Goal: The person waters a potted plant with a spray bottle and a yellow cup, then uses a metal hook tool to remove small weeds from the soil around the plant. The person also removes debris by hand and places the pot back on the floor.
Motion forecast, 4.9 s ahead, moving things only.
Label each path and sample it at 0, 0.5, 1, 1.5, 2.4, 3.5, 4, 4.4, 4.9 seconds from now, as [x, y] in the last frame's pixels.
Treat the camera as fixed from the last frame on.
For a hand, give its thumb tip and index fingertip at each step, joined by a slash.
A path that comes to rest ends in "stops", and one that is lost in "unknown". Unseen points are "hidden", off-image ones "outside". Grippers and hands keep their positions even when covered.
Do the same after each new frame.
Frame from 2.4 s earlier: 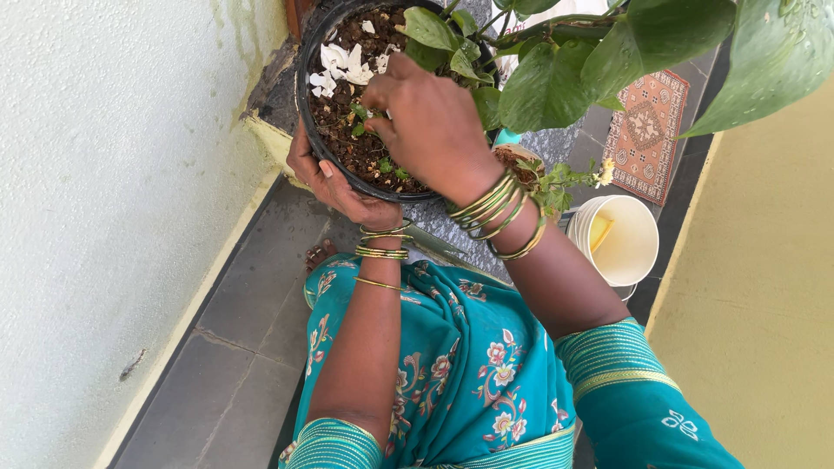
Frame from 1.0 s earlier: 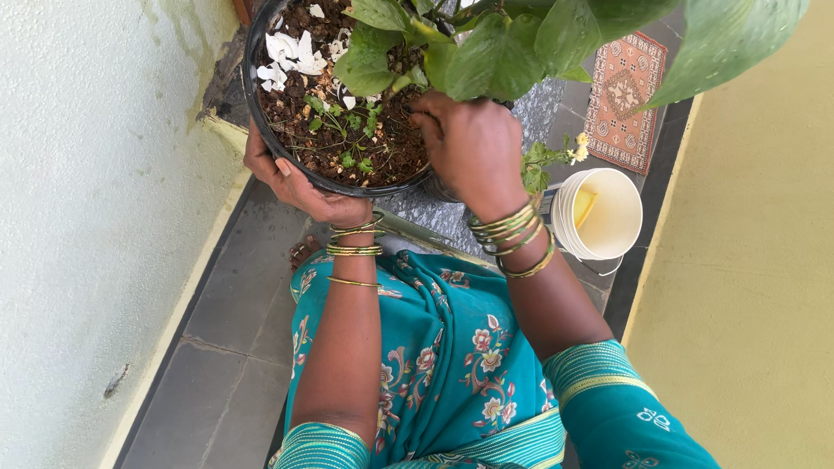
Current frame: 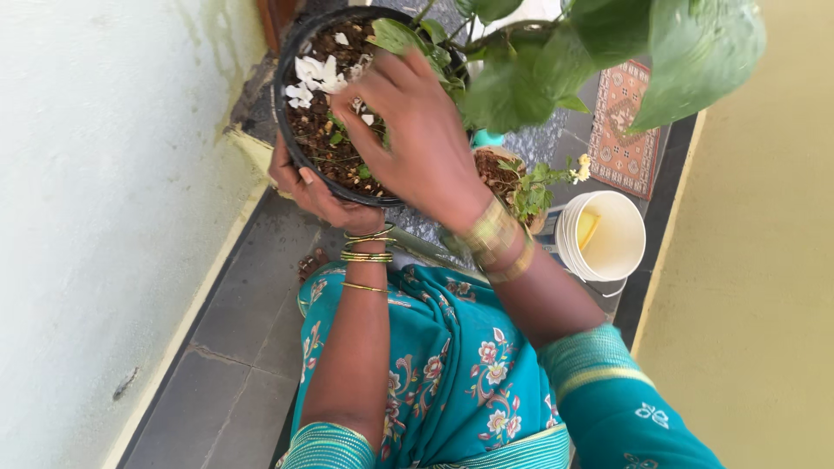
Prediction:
left hand: [303, 172]/[287, 127] [304, 170]/[285, 125] [300, 166]/[283, 125] [298, 166]/[279, 123] [297, 166]/[277, 122] [290, 173]/[283, 127] [280, 191]/[268, 145] [249, 189]/[246, 144] [239, 187]/[238, 145]
right hand: [349, 120]/[349, 108] [351, 40]/[350, 35] [368, 15]/[357, 16] [354, 34]/[348, 35] [418, 116]/[411, 130] [446, 195]/[409, 161] [442, 265]/[453, 250] [382, 217]/[395, 223] [390, 229]/[390, 228]

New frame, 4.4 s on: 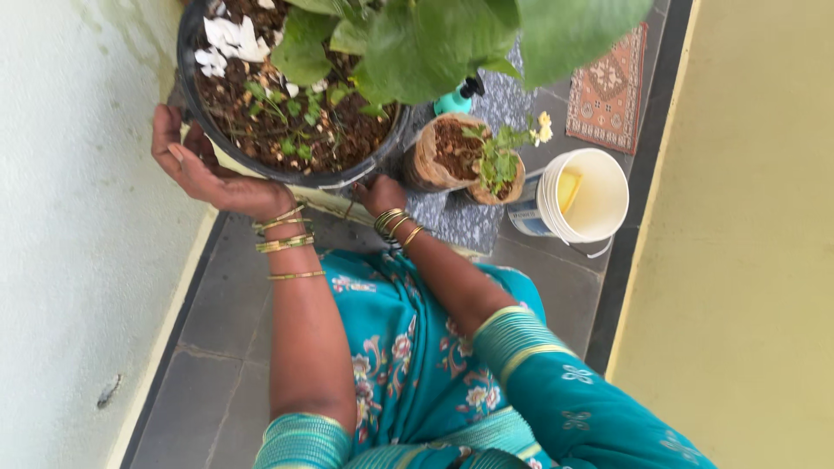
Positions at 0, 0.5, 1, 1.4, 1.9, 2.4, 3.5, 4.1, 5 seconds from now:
long metal hook tool with loop handle: [352, 203] [358, 214] [428, 212] [669, 251] [599, 173] [589, 191] [547, 223] [544, 208] [514, 226]
left hand: [170, 151]/[163, 105] [162, 152]/[157, 108] [167, 155]/[158, 118] [200, 135]/[165, 97] [221, 119]/[173, 74] [221, 119]/[174, 74] [219, 122]/[176, 78] stops
right hand: [356, 188]/[370, 193] [363, 198]/[364, 197] [407, 222]/[408, 216] [542, 186]/[520, 178] [433, 123]/[421, 129] [433, 125]/[422, 132] [428, 135]/[416, 136] stops

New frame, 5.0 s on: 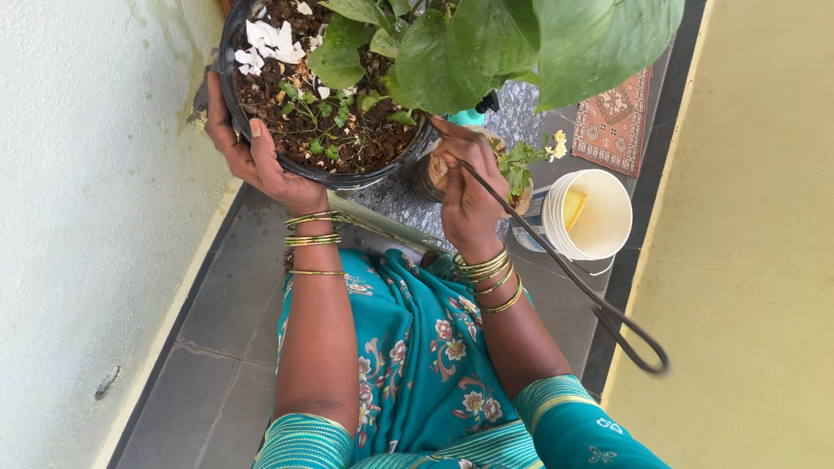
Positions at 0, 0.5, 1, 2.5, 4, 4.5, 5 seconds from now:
long metal hook tool with loop handle: [537, 240] [559, 232] [581, 236] [612, 228] [562, 216] [588, 225] [576, 236]
right hand: [451, 149]/[442, 150] [444, 159]/[430, 162] [435, 174]/[424, 178] [461, 162]/[446, 170] [424, 154]/[418, 158] [425, 158]/[417, 163] [441, 148]/[431, 153]

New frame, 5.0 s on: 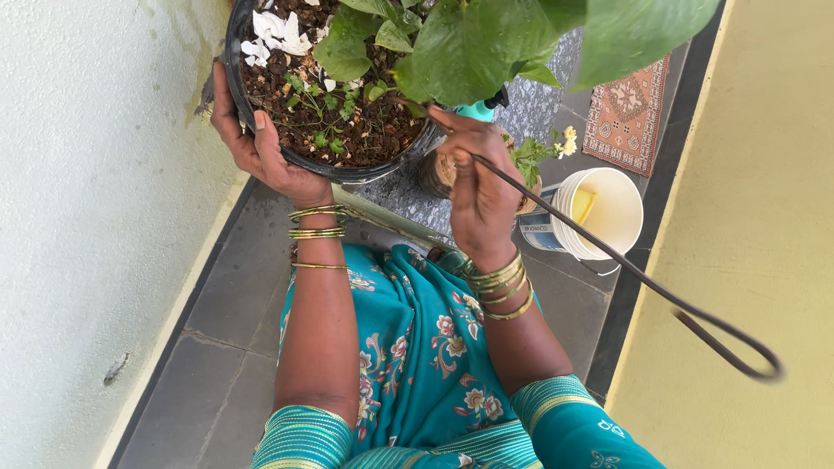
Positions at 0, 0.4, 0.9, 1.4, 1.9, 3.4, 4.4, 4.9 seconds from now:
long metal hook tool with loop handle: [586, 236] [556, 219] [635, 222] [601, 205] [617, 217] [597, 183] [538, 120] [521, 107]
left hand: [259, 119]/[221, 76] [257, 119]/[222, 74] [257, 118]/[223, 76] [257, 118]/[222, 75] [254, 121]/[218, 77] [232, 115]/[221, 61] [230, 83]/[244, 49] [227, 84]/[241, 54]
right hand: [450, 143]/[440, 148] [435, 139]/[430, 143] [460, 144]/[449, 150] [437, 154]/[429, 162] [458, 139]/[443, 148] [422, 148]/[412, 158] [342, 100]/[334, 110] [334, 89]/[329, 101]

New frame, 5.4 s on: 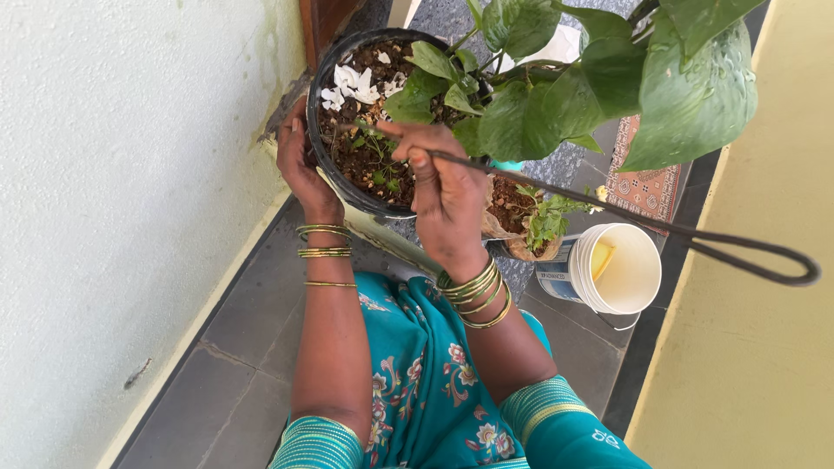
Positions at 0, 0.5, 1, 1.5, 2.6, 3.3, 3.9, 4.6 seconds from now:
long metal hook tool with loop handle: [586, 198] [539, 159] [560, 178] [562, 187] [529, 154] [488, 125] [513, 126] [506, 122]
left hand: [290, 123]/[306, 99] [291, 126]/[307, 101] [292, 126]/[308, 102] [291, 124]/[309, 102] [293, 124]/[309, 99] [293, 124]/[313, 97] [314, 126]/[301, 76] [327, 129]/[307, 77]
right hand: [396, 157]/[385, 163] [384, 133]/[376, 139] [388, 136]/[377, 137] [396, 141]/[382, 144] [383, 138]/[377, 141] [372, 114]/[364, 112] [374, 109]/[368, 114] [391, 86]/[384, 84]

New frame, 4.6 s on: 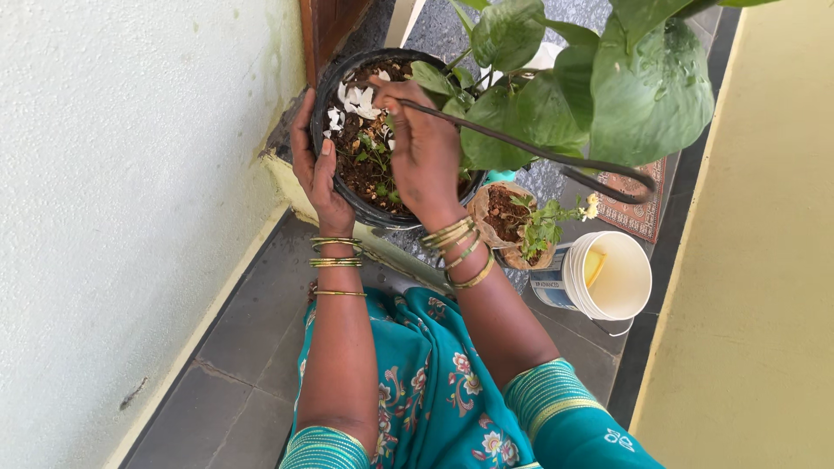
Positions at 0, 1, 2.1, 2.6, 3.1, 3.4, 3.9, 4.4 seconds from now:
long metal hook tool with loop handle: [502, 135] [492, 105] [503, 129] [544, 163] [529, 207] [537, 209] [540, 221] [551, 241]
left hand: [329, 142]/[309, 93] [329, 140]/[310, 93] [326, 140]/[309, 90] [310, 135]/[306, 89] stops
right hand: [391, 102]/[385, 100] [392, 89]/[386, 92] [385, 109]/[375, 110] [381, 133]/[373, 138] [382, 161]/[372, 165] [385, 175]/[378, 181] [397, 184]/[388, 189] [411, 199]/[401, 205]

